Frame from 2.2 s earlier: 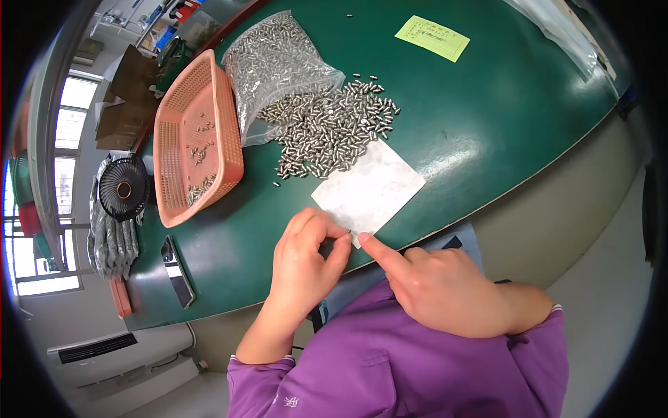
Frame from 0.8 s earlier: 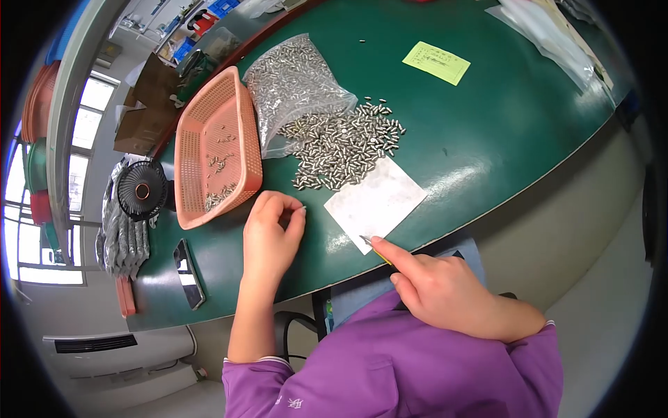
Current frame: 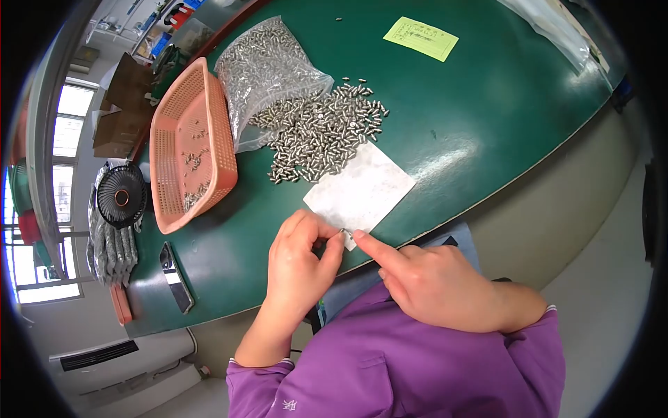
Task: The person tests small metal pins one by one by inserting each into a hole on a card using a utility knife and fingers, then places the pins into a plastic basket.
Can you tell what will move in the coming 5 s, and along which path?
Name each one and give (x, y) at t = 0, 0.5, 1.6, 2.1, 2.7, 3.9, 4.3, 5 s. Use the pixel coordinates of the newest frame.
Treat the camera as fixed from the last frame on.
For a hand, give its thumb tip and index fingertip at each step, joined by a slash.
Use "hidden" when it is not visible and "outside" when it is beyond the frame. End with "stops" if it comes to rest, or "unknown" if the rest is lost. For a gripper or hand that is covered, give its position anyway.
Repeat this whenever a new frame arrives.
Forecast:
yellow utility knife: (368, 250) (367, 248) (368, 250) (377, 242) (498, 110) (376, 252) stops
small metal pin: (342, 231) (303, 239) hidden hidden hidden hidden hidden hidden
small metal pin: hidden hidden hidden (387, 166) hidden (341, 229) (348, 237) (344, 235)
left hand: (338, 236)/(328, 240) (305, 241)/(300, 234) (283, 194)/(274, 192) (316, 213)/(313, 200) (381, 121)/(381, 109) (336, 236)/(330, 232) (341, 242)/(334, 240) (336, 241)/(328, 239)
right hand: (391, 275)/(363, 233) (385, 274)/(366, 233) (387, 274)/(366, 232) (396, 270)/(378, 225) (495, 131)/(498, 84) (391, 273)/(376, 234) (385, 275)/(367, 243) (389, 271)/(370, 237)

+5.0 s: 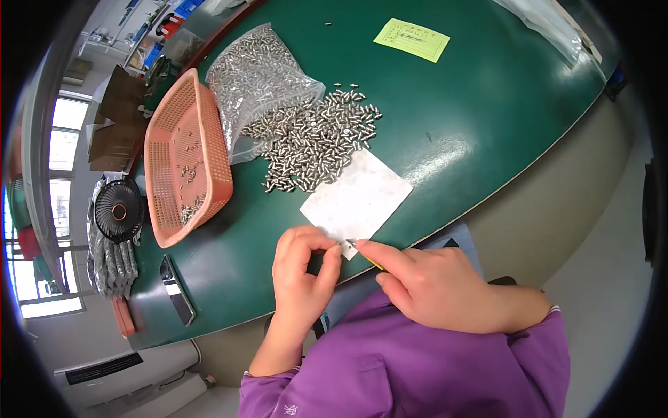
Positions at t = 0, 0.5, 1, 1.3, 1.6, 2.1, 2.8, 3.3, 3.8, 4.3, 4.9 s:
yellow utility knife: (373, 261) (405, 230) (406, 229) (404, 228) (395, 266) hidden hidden (371, 266) (375, 263) (379, 259) hidden
small metal pin: (342, 243) (309, 241) hidden hidden hidden hidden hidden hidden hidden hidden hidden
small metal pin: hidden hidden hidden (270, 190) (296, 211) (344, 247) (334, 243) (198, 212) hidden hidden hidden
small metal pin: hidden hidden hidden hidden hidden hidden hidden (260, 188) (263, 187) (296, 210) (344, 243)
left hand: (334, 250)/(326, 248) (303, 246)/(295, 240) (234, 203)/(231, 196) (265, 197)/(260, 192) (324, 245)/(317, 243) (339, 251)/(329, 251) (330, 246)/(323, 246) (202, 217)/(193, 212) (262, 191)/(257, 181) (326, 244)/(322, 239) (336, 251)/(334, 248)
right hand: (389, 278)/(368, 245) (403, 244)/(391, 203) (404, 242)/(392, 204) (405, 242)/(392, 204) (396, 275)/(378, 243) (387, 283)/(365, 249) (390, 283)/(364, 248) (382, 277)/(364, 249) unknown

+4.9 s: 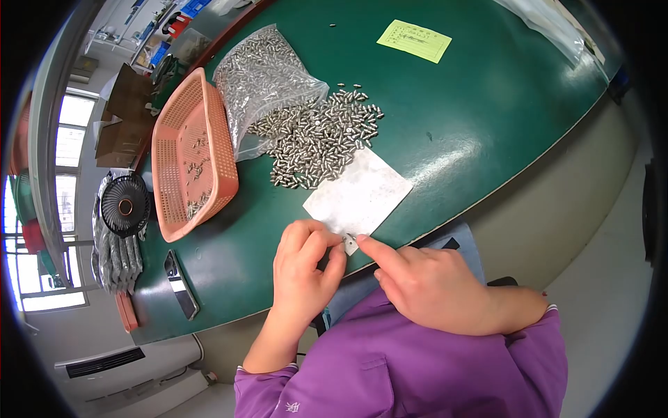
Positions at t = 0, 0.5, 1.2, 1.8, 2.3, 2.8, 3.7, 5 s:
small metal pin: (344, 238) (345, 240) (301, 241) hidden hidden hidden hidden hidden
small metal pin: hidden hidden hidden hidden hidden (342, 242) (344, 241) (330, 237)
left hand: (338, 247)/(335, 243) (339, 245)/(336, 243) (302, 244)/(289, 241) (272, 195)/(268, 185) (264, 191)/(255, 189) (343, 249)/(334, 240) (339, 249)/(331, 247) (329, 242)/(320, 242)

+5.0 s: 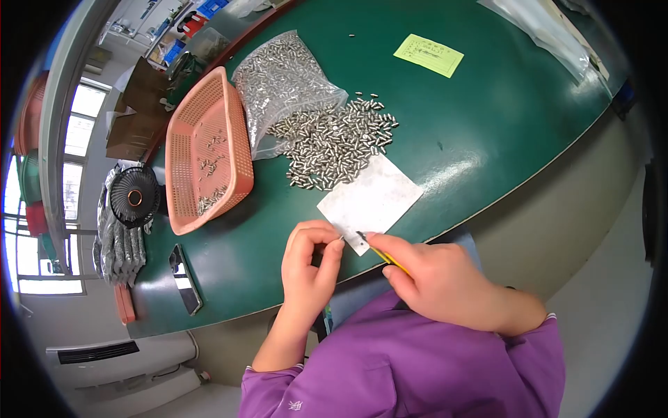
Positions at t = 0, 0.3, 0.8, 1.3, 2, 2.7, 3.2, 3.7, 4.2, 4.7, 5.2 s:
yellow utility knife: (386, 257) (406, 230) (407, 225) (408, 227) hidden hidden (408, 212) (406, 215) (408, 214) (399, 253) (403, 239)
small metal pin: (342, 237) (303, 235) hidden hidden hidden hidden hidden hidden hidden hidden hidden
small metal pin: hidden hidden hidden (293, 185) (356, 241) (354, 239) (323, 239) hidden hidden hidden hidden
left hand: (341, 242)/(333, 242) (302, 239)/(296, 237) (212, 184)/(202, 177) (289, 191)/(284, 190) (348, 247)/(342, 246) (347, 245)/(344, 244) (321, 244)/(314, 236) (257, 188)/(250, 180) (289, 199)/(282, 196) (352, 243)/(346, 237) (347, 245)/(343, 240)
right hand: (393, 270)/(377, 238) (404, 244)/(394, 208) (409, 242)/(395, 206) (408, 245)/(395, 206) (394, 280)/(376, 243) (394, 284)/(373, 242) (411, 233)/(394, 190) (409, 233)/(390, 191) (412, 230)/(393, 187) (402, 267)/(383, 228) (393, 280)/(375, 243)

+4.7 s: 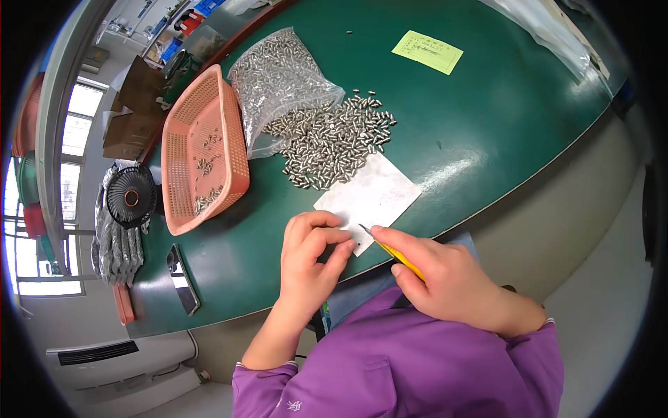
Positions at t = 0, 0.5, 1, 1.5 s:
yellow utility knife: (397, 254) (401, 241) (405, 226) (410, 211)
small metal pin: (352, 238) (350, 240) (349, 240) (319, 241)
left hand: (349, 244)/(343, 237) (344, 245)/(340, 241) (344, 245)/(341, 243) (321, 246)/(319, 238)
right hand: (400, 268)/(381, 229) (391, 281)/(372, 244) (388, 280)/(368, 242) (411, 230)/(395, 186)

